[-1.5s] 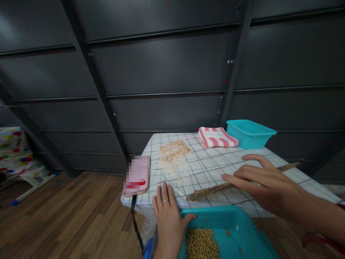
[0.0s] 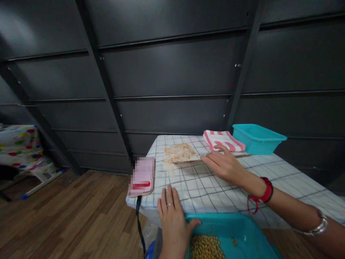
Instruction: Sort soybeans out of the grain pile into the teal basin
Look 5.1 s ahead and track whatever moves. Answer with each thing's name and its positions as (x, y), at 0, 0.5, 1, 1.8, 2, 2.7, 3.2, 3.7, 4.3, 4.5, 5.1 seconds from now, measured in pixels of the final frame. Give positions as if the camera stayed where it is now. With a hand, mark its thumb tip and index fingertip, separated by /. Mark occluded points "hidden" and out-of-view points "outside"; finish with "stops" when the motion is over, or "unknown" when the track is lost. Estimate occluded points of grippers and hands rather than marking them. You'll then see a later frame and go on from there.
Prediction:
brown cardboard piece: (208, 160) (194, 164) (193, 147) (164, 138) (163, 139) (162, 146) (165, 149) (177, 136) (190, 154) (186, 154) (194, 158)
right hand: (210, 160)/(202, 160) (198, 171)/(192, 169) (197, 145)/(190, 146) (166, 133)/(167, 136) (166, 135)/(166, 138) (168, 139)/(166, 143) (170, 142)/(170, 145) (185, 131)/(182, 134) (194, 151)/(191, 153) (190, 153)/(186, 155) (200, 156)/(196, 158)

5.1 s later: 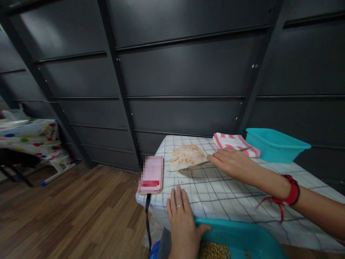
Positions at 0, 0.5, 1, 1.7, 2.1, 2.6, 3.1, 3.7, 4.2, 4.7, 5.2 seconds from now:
brown cardboard piece: (209, 161) (215, 164) (219, 163) (214, 169) (216, 171) (219, 174) (229, 176) (230, 170) (229, 175) stops
right hand: (216, 159)/(211, 161) (224, 162)/(218, 164) (229, 162)/(222, 164) (224, 167)/(217, 167) (227, 169)/(220, 170) (232, 172)/(224, 175) (252, 172)/(236, 176) (250, 165)/(237, 169) (250, 167)/(238, 172) stops

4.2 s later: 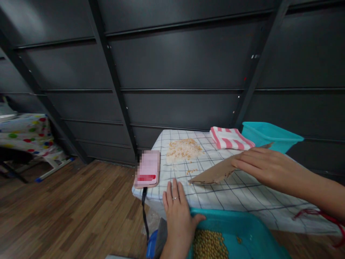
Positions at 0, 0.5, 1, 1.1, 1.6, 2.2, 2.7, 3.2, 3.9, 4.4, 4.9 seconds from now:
brown cardboard piece: (225, 168) (224, 170) (226, 170) (227, 169) (214, 159) (225, 166) (215, 166) (217, 163) (209, 162) (207, 158) (224, 158)
right hand: (247, 160)/(235, 165) (248, 164)/(234, 168) (248, 162)/(234, 167) (249, 163)/(235, 167) (228, 156)/(220, 159) (243, 158)/(231, 163) (230, 160)/(222, 163) (232, 156)/(222, 160) (224, 160)/(217, 162) (216, 158)/(210, 160) (230, 156)/(223, 158)

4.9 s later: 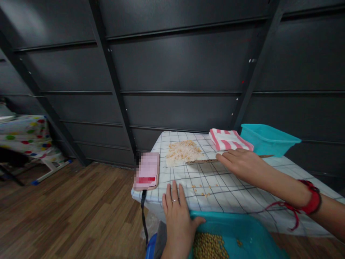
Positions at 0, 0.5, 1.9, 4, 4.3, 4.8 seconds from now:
brown cardboard piece: (222, 160) (221, 160) (220, 165) (260, 198) (233, 166) (207, 146)
right hand: (228, 158)/(221, 160) (224, 159)/(218, 162) (225, 164)/(217, 163) (287, 193)/(267, 198) (244, 165)/(233, 166) (210, 144)/(200, 142)

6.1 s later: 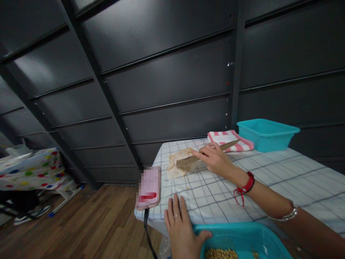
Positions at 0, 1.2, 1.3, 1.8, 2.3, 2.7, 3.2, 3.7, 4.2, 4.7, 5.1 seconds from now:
brown cardboard piece: (204, 155) (203, 161) (204, 162) (202, 162) (202, 165) (203, 163) (206, 164) (207, 161) (206, 164) stops
right hand: (207, 156)/(192, 154) (211, 157)/(197, 156) (212, 158)/(197, 156) (210, 158)/(194, 155) (211, 160)/(196, 159) (211, 159)/(196, 157) (214, 159)/(198, 157) stops

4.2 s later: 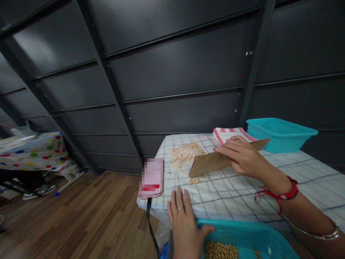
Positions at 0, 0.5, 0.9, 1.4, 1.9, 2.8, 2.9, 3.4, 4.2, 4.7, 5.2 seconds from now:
brown cardboard piece: (221, 160) (223, 160) (222, 161) (225, 158) (227, 155) (228, 161) (226, 162) (226, 167) (225, 173) (226, 171) (229, 178)
right hand: (231, 155)/(213, 152) (232, 154)/(214, 151) (232, 155)/(214, 152) (234, 153)/(217, 149) (232, 153)/(216, 148) (236, 157)/(218, 154) (234, 158)/(216, 154) (235, 163)/(216, 159) (237, 171)/(215, 167) (239, 170)/(217, 166) (243, 174)/(222, 171)

